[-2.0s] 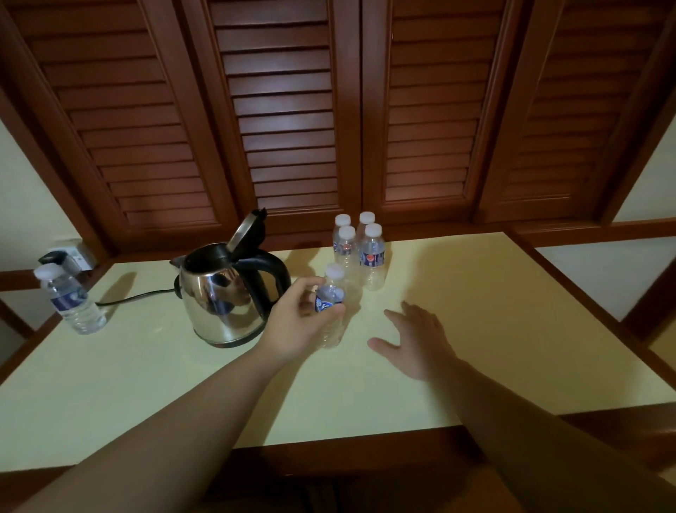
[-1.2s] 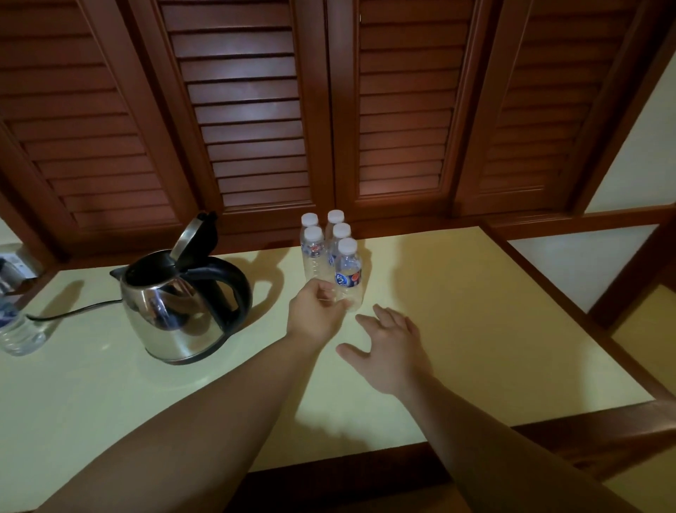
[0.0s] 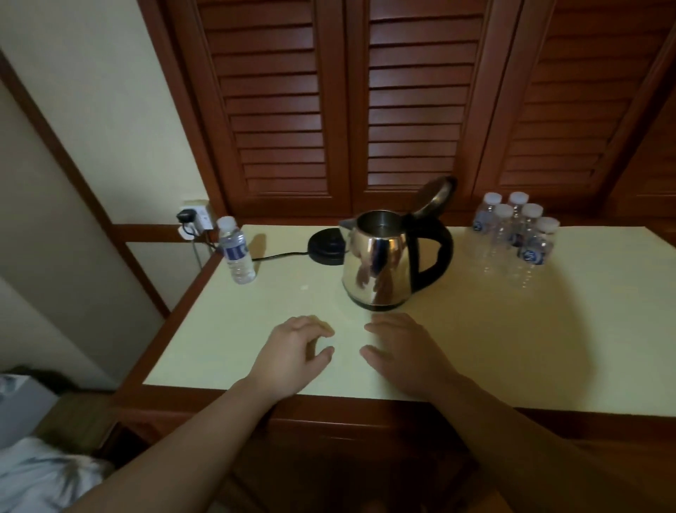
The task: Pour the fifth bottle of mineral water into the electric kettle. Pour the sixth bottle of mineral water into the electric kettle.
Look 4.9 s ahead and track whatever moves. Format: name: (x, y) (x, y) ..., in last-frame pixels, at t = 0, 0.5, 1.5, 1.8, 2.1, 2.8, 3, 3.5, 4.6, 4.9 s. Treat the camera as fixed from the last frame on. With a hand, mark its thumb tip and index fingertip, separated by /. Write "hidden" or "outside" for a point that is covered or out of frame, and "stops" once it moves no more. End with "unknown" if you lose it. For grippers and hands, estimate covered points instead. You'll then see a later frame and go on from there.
clear water bottle with dark blue label: (237, 252) (233, 250) (286, 300) (288, 298) (287, 299) (287, 287) (296, 268) (326, 216) (323, 190) (323, 189)
white bottle cap: (226, 222) (223, 223) (261, 272) (267, 269) (266, 269) (362, 318) (379, 323) hidden hidden hidden
left hand: (331, 348)/(333, 333) (241, 271)/(211, 247) (288, 314)/(281, 286) (286, 314)/(284, 288) (285, 315)/(281, 284) (294, 297)/(285, 279) (305, 272)/(295, 257) (334, 233)/(337, 198) (329, 210)/(344, 172) (328, 208)/(345, 169)
right hand: (362, 346)/(366, 321) (308, 347)/(321, 314) (246, 266)/(279, 268) (260, 271)/(266, 265) (249, 272)/(271, 266) (359, 321)/(360, 317) (373, 330)/(373, 316) (380, 336)/(408, 300) (388, 334)/(410, 302) (388, 334)/(410, 302)

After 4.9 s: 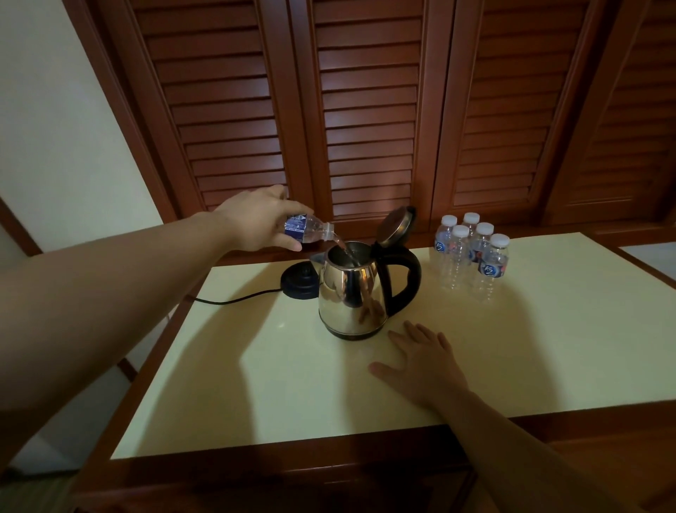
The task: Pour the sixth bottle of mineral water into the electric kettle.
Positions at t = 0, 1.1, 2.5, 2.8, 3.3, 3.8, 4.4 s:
clear water bottle with dark blue label: (295, 226) (317, 214) (289, 348) (295, 354) (346, 351) (435, 331) (477, 293)
white bottle cap: hidden hidden (311, 341) (317, 348) (385, 345) (479, 323) (500, 273)
left hand: (302, 245)/(314, 207) (319, 233)/(341, 197) (296, 365)/(301, 325) (303, 371)/(309, 328) (361, 368)/(365, 324) (456, 349)/(448, 308) (497, 307)/(480, 284)
right hand: (374, 362)/(390, 327) (373, 361)/(390, 327) (318, 341)/(318, 335) (326, 357)/(325, 338) (386, 338)/(391, 352) (473, 316)/(475, 324) (508, 313)/(508, 310)

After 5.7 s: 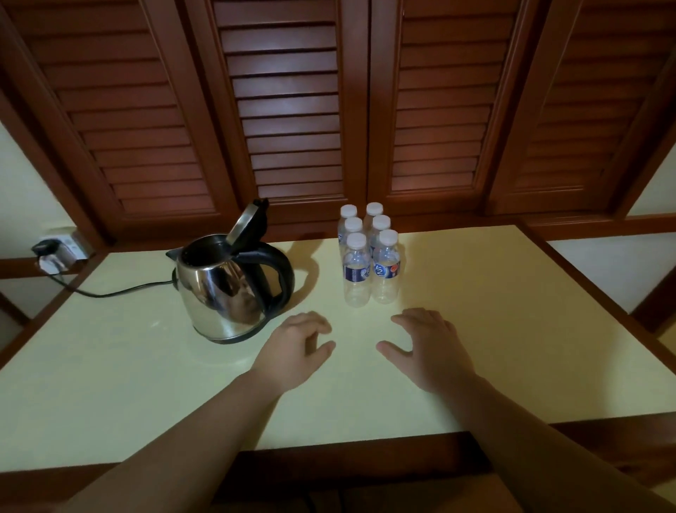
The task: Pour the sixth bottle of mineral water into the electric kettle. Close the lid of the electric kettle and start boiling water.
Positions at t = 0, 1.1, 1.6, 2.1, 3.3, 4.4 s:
steel electric kettle with black handle and hinged lid: (224, 288) (226, 290) (228, 291) (230, 288) (194, 237) (195, 244)
left hand: (332, 346)/(330, 331) (203, 306)/(185, 262) (209, 309)/(184, 270) (203, 309)/(182, 257) (165, 239)/(151, 207) (166, 253)/(142, 212)
right hand: (380, 344)/(394, 320) (203, 227)/(223, 190) (178, 250)/(199, 232) (208, 291)/(275, 237) (175, 223)/(218, 187) (185, 235)/(230, 196)

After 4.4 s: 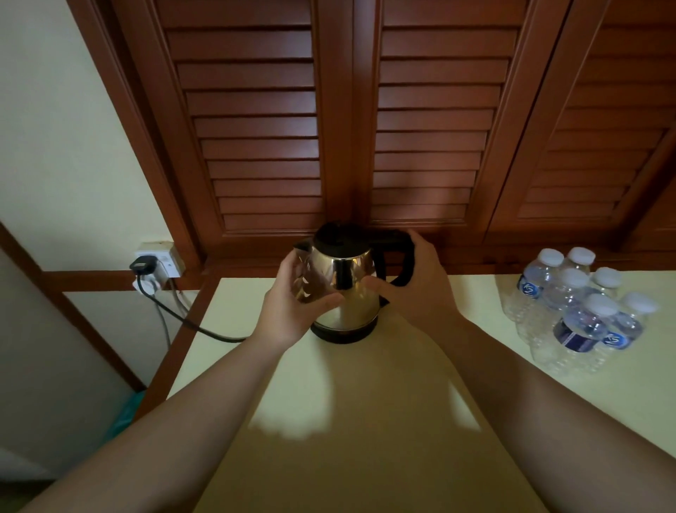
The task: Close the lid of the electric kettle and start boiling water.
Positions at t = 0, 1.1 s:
steel electric kettle with black handle and hinged lid: (344, 280) (330, 337)
round black kettle base with cord: (344, 327) (332, 389)
left hand: (342, 301)/(315, 249) (329, 361)/(297, 309)
right hand: (364, 279)/(406, 231) (364, 339)/(396, 271)

